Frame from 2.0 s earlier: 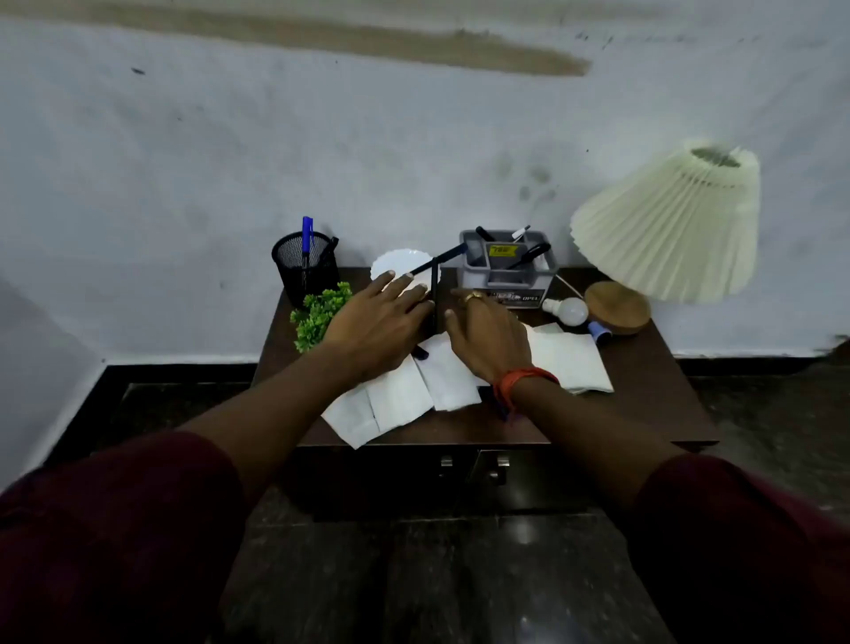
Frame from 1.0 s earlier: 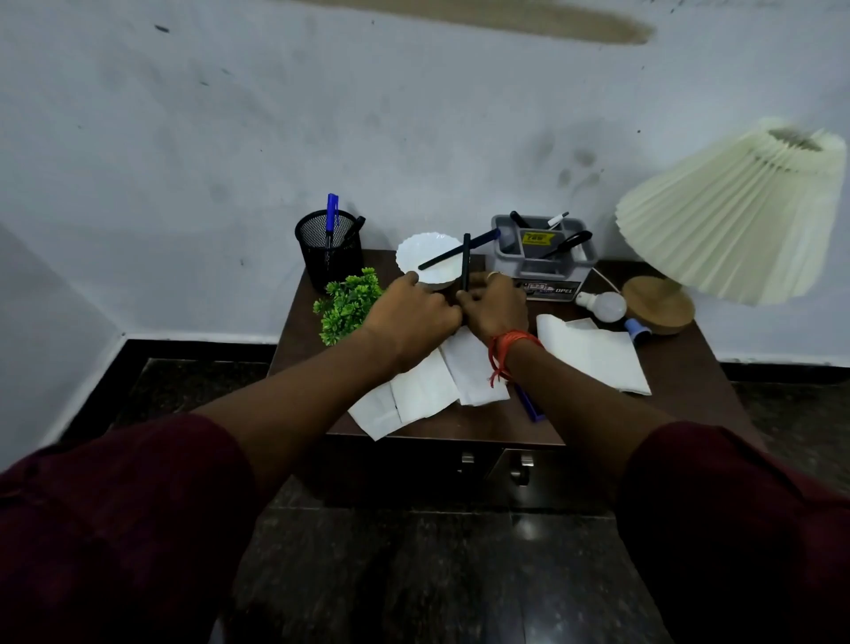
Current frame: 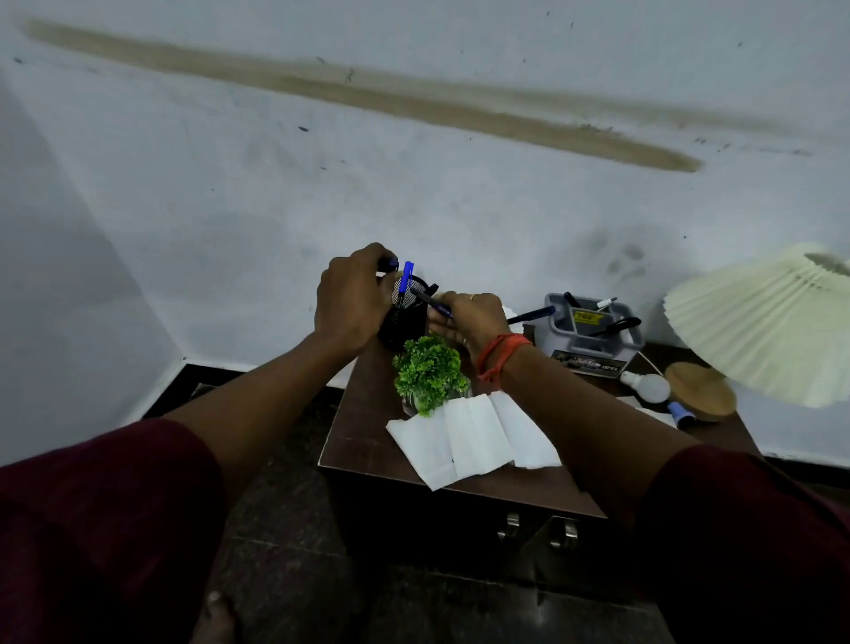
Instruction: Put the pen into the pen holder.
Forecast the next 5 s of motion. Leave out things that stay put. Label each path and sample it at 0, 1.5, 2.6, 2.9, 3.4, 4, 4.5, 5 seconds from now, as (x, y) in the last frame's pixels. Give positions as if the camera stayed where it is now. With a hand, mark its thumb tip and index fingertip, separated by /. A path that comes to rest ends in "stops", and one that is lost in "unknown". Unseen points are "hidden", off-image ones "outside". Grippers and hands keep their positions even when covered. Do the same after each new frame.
dark blue marker: (386, 263) (400, 300) (400, 300) (400, 300) hidden hidden hidden hidden
dark pen with blue cap: (530, 316) (577, 316) (582, 295) (551, 271) (448, 239) (369, 231) hidden hidden
pen with black cap: (618, 327) (618, 327) (618, 327) (620, 322) (574, 297) (450, 254) hidden hidden
left hand: (395, 274)/(395, 265) (540, 311)/(532, 302) (540, 303)/(538, 288) (520, 281)/(516, 271) (442, 254)/(439, 245) (385, 251)/(381, 242) (388, 266)/(382, 249) (449, 255)/(449, 239)
right hand: (438, 300)/(433, 308) (530, 331)/(526, 332) (633, 342)/(626, 340) (621, 326)/(625, 320) (579, 288)/(579, 289) (464, 225)/(465, 225) (442, 240)/(444, 241) (541, 260)/(537, 265)

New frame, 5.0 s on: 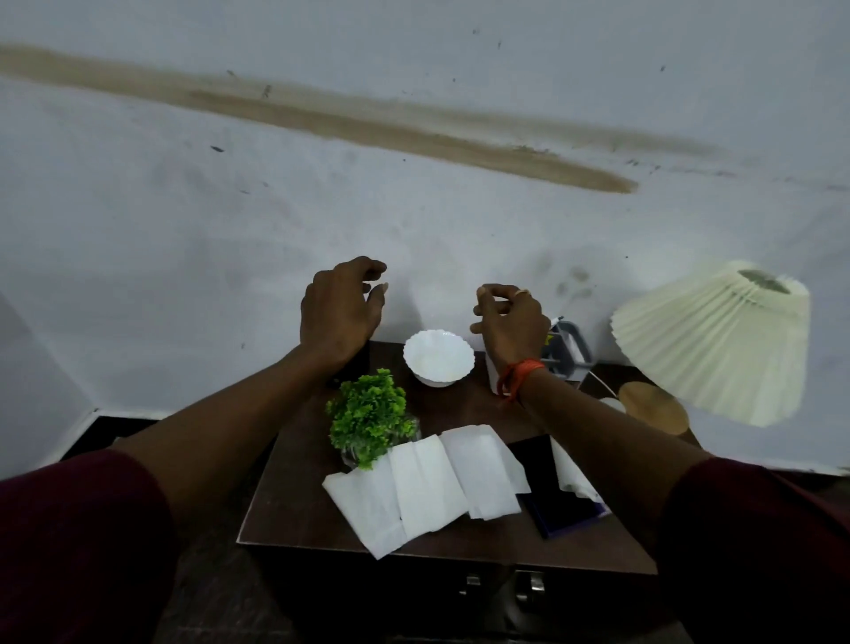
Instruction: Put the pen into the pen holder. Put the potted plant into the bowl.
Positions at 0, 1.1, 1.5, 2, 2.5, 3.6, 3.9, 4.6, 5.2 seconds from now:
thin black pen: hidden hidden (513, 315) (448, 272) (310, 260) hidden hidden hidden hidden
dark pen with white cap: hidden hidden (537, 313) (512, 279) (383, 265) (343, 307) stops
left hand: (384, 284)/(383, 266) (523, 320)/(521, 314) (508, 307)/(506, 299) (432, 257)/(430, 250) (295, 247)/(293, 238) (307, 293)/(306, 284) (319, 340)/(320, 342) (323, 380)/(325, 415) (333, 353)/(341, 382)
right hand: (483, 286)/(480, 291) (552, 315)/(554, 303) (543, 306)/(535, 297) (540, 242)/(531, 234) (402, 222)/(394, 214) (420, 293)/(416, 284) (432, 345)/(429, 345) (417, 387)/(404, 427) (424, 368)/(410, 399)

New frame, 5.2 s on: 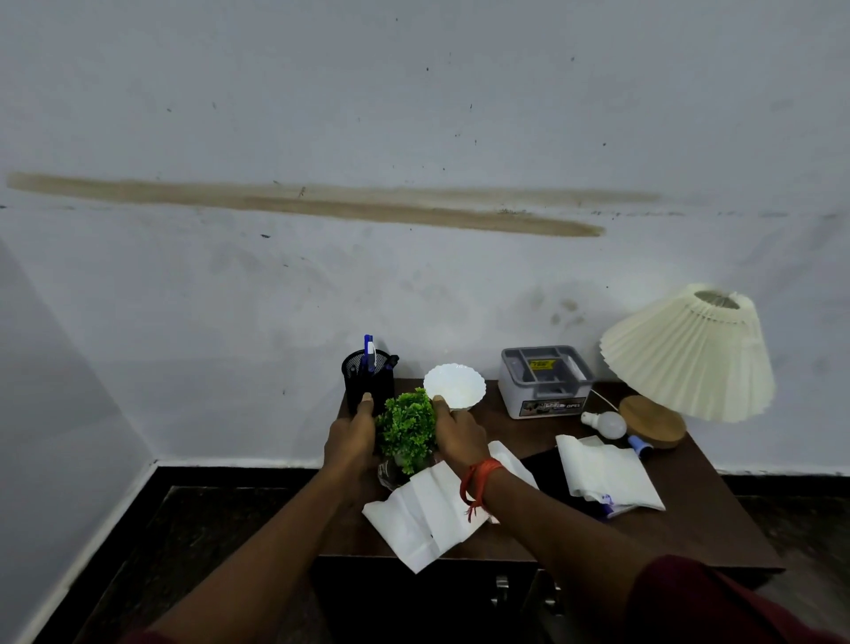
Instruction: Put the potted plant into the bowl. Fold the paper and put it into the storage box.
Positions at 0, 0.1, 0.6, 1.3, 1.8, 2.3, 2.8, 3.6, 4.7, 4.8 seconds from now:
small green potted plant: (408, 429) (413, 419) (453, 358) (459, 373) stops
white paper napkin: (507, 467) (507, 467) (507, 467) (507, 467) (507, 467) (507, 467) (507, 467) (507, 467) (500, 483) (504, 484)
left hand: (368, 389)/(374, 414) (376, 378)/(381, 403) (424, 323)/(426, 352) (441, 335)/(439, 358) (429, 362)/(439, 383) (396, 437)/(414, 461) (371, 484)/(380, 504) (380, 488)/(397, 508) (448, 530)/(480, 540) (447, 525)/(474, 532)
right hand: (442, 396)/(433, 425) (447, 386)/(438, 416) (485, 329)/(475, 364) (486, 348)/(476, 374) (511, 381)/(492, 403) (517, 445)/(495, 469) (522, 498)/(491, 515) (488, 522)/(483, 524) (481, 528)/(475, 511) (485, 531)/(479, 514)

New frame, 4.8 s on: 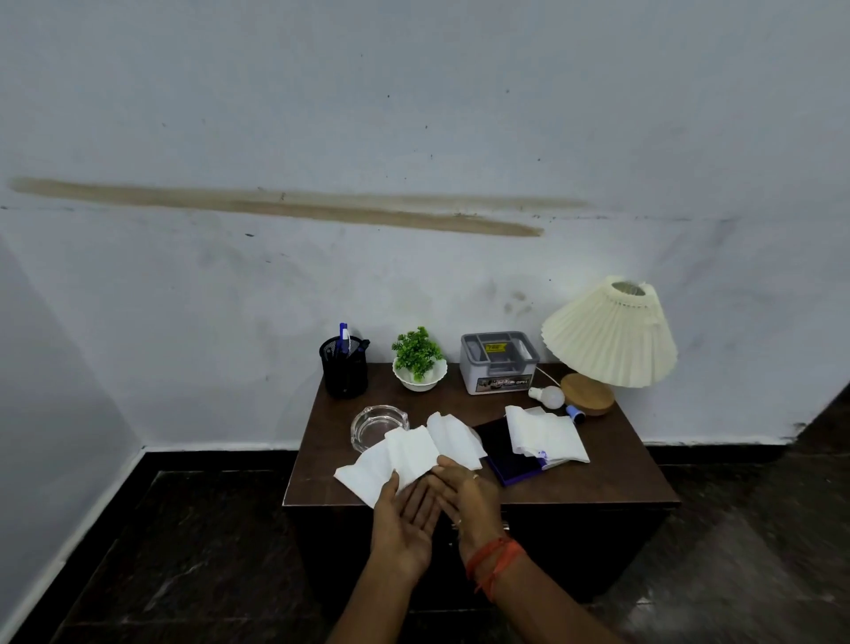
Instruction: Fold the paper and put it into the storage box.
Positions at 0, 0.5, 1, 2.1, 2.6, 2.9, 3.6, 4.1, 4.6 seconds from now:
long white paper towel: (388, 463) (386, 466) (381, 482) (400, 504) (392, 500) (397, 490) (396, 478) (410, 476) (408, 484)
white paper napkin: (454, 440) (454, 449) (454, 463) (492, 501) (495, 507) (508, 495) (531, 485) (430, 572) (430, 572)
left hand: (406, 472)/(429, 479) (404, 476)/(409, 476) (393, 505)/(396, 503) (394, 499)/(395, 500) (371, 488)/(376, 491) (369, 479)/(379, 478) (367, 469)/(377, 467) (405, 477)/(404, 465) (404, 480)/(413, 474)
right hand: (436, 475)/(433, 464) (440, 498)/(433, 492) (429, 475)/(424, 475) (505, 500)/(505, 501) (531, 502)/(520, 501) (550, 489)/(534, 485) (566, 483)/(549, 481) (537, 522)/(518, 511) (458, 525)/(433, 543)

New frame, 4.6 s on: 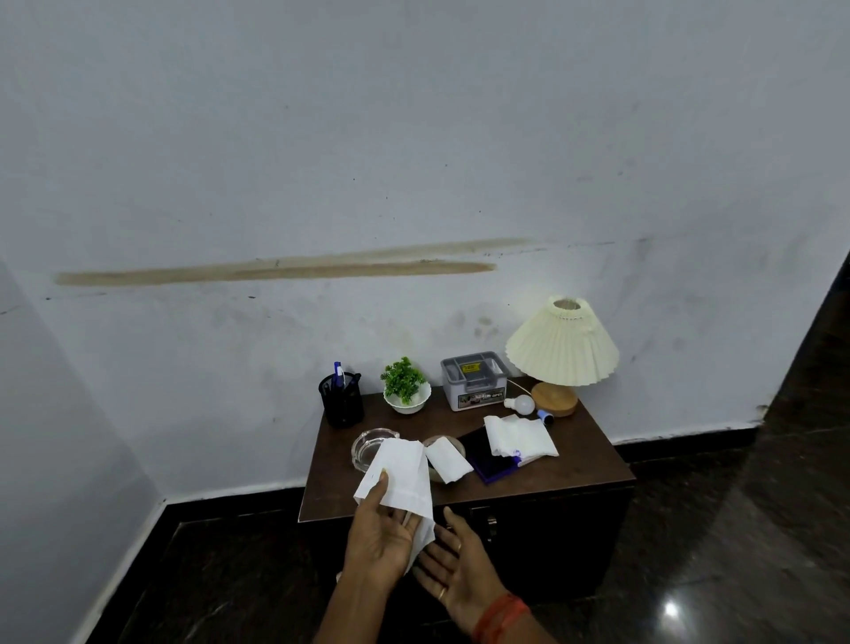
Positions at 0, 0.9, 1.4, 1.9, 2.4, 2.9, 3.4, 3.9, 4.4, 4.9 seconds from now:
long white paper towel: (398, 483) (387, 490) (402, 504) (440, 490) (489, 477) (488, 467) (478, 473) (477, 486) (467, 490) (472, 493)
left hand: (392, 476)/(402, 474) (364, 490)/(371, 487) (365, 547)/(376, 543) unknown
right hand: (439, 508)/(422, 527) (428, 510)/(427, 502) (449, 483)/(448, 473) (468, 461)/(468, 455) (523, 467)/(522, 458) (543, 495)/(539, 486) (531, 486)/(529, 469) (510, 444)/(498, 443) (489, 467)/(486, 461) (483, 462)/(483, 445)

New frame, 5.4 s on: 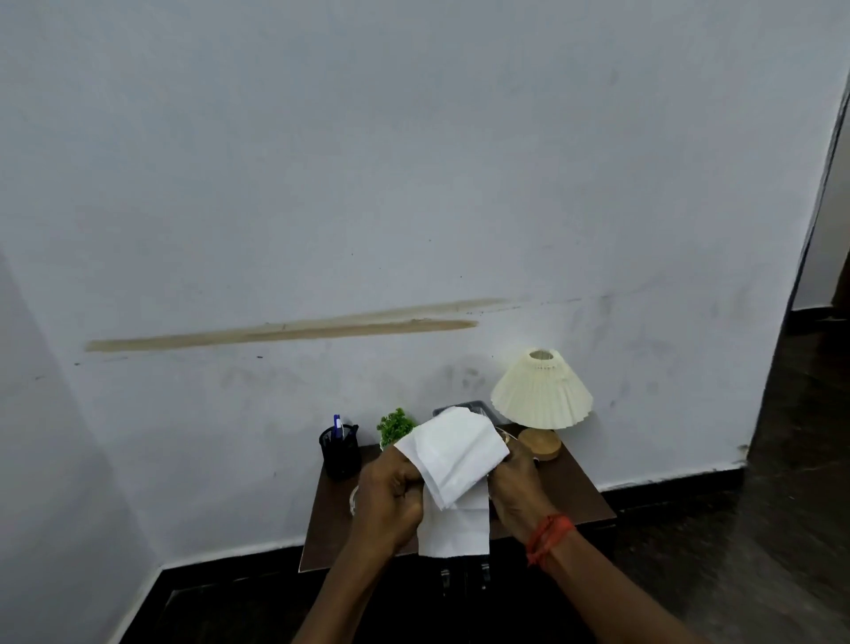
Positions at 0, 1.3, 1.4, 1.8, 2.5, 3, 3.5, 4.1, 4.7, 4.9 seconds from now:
long white paper towel: (453, 471) (425, 470) (424, 467) (435, 479) (415, 489) (412, 486) (422, 480) (423, 491) (421, 511) (430, 512)
left hand: (412, 482)/(442, 451) (384, 427)/(401, 402) (387, 420)/(384, 384) (376, 425)/(411, 428) (398, 441)/(402, 443) (400, 454)/(398, 451) (364, 480)/(402, 477) (415, 484)/(419, 472) (417, 509)/(419, 507) (429, 514)/(431, 509)
right hand: (470, 454)/(466, 460) (462, 433)/(446, 438) (462, 430)/(443, 433) (462, 428)/(439, 428) (434, 449)/(415, 448) (424, 476)/(419, 456) (439, 459)/(429, 443) (448, 468)/(437, 451) (443, 494)/(439, 478) (449, 493)/(447, 481)

